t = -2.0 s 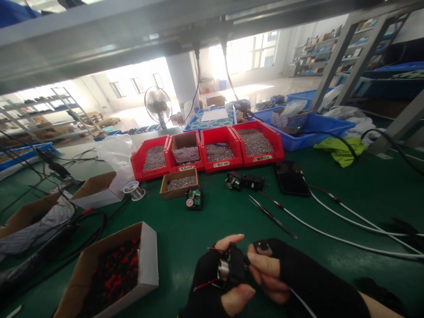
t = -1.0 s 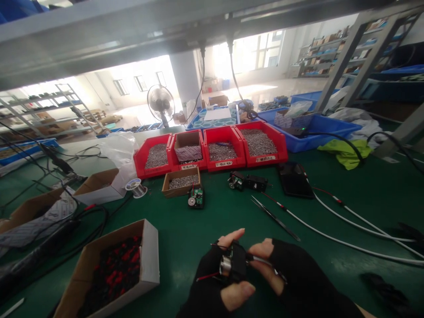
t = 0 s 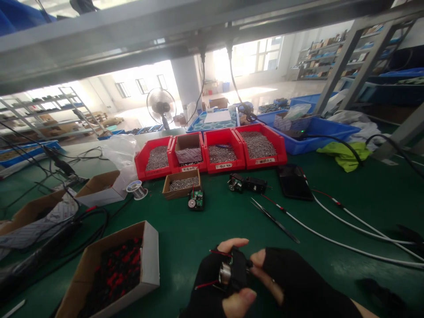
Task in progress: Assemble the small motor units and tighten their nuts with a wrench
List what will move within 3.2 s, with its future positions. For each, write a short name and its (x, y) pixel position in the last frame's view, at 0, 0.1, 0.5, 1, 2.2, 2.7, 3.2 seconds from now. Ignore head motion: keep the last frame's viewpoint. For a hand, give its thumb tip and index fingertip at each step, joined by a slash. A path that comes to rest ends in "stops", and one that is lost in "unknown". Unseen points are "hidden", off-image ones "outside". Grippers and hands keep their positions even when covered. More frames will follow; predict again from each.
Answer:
black motor unit with green circuit board and white cable: (235, 270) (235, 273) (235, 269) (227, 257) (231, 263) (234, 260) (230, 259)
silver open-ended wrench: (274, 281) (279, 278) (274, 264) hidden hidden (280, 290) (276, 280)
left hand: (254, 298)/(242, 245) (256, 302)/(242, 241) (256, 302)/(239, 237) (243, 279)/(222, 230) (244, 281)/(234, 246) (248, 282)/(235, 246) (247, 296)/(223, 237)
right hand: (261, 265)/(251, 267) (254, 264)/(250, 270) (248, 265)/(257, 286) (243, 267)/(238, 247) unknown

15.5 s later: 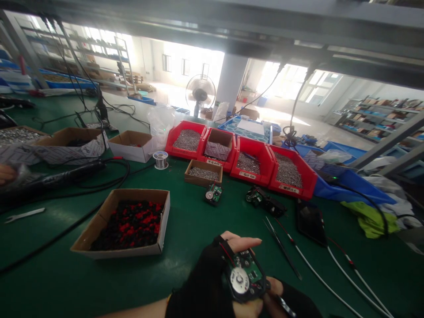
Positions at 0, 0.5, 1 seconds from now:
black motor unit with green circuit board and white cable: (245, 275) (245, 275) (239, 261)
left hand: (253, 291)/(253, 244) (248, 290)/(250, 243) (255, 289)/(244, 237)

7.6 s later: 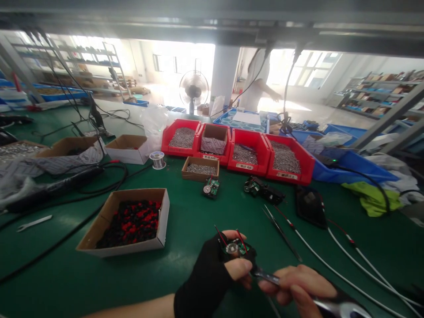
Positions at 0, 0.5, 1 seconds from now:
black motor unit with green circuit board and white cable: (237, 251) (242, 262) (246, 274)
left hand: (252, 264)/(239, 239) (260, 301)/(249, 248) (259, 262)/(260, 255)

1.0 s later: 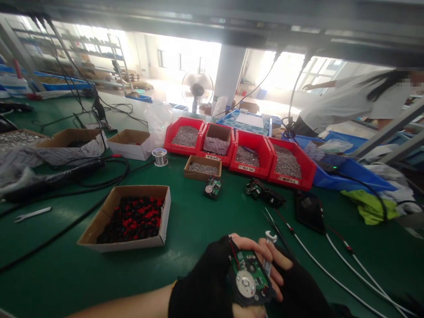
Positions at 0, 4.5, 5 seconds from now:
black motor unit with green circuit board and white cable: (250, 276) (235, 241) (236, 248)
left hand: (265, 265)/(263, 258) (245, 247)/(239, 237) (249, 256)/(237, 238)

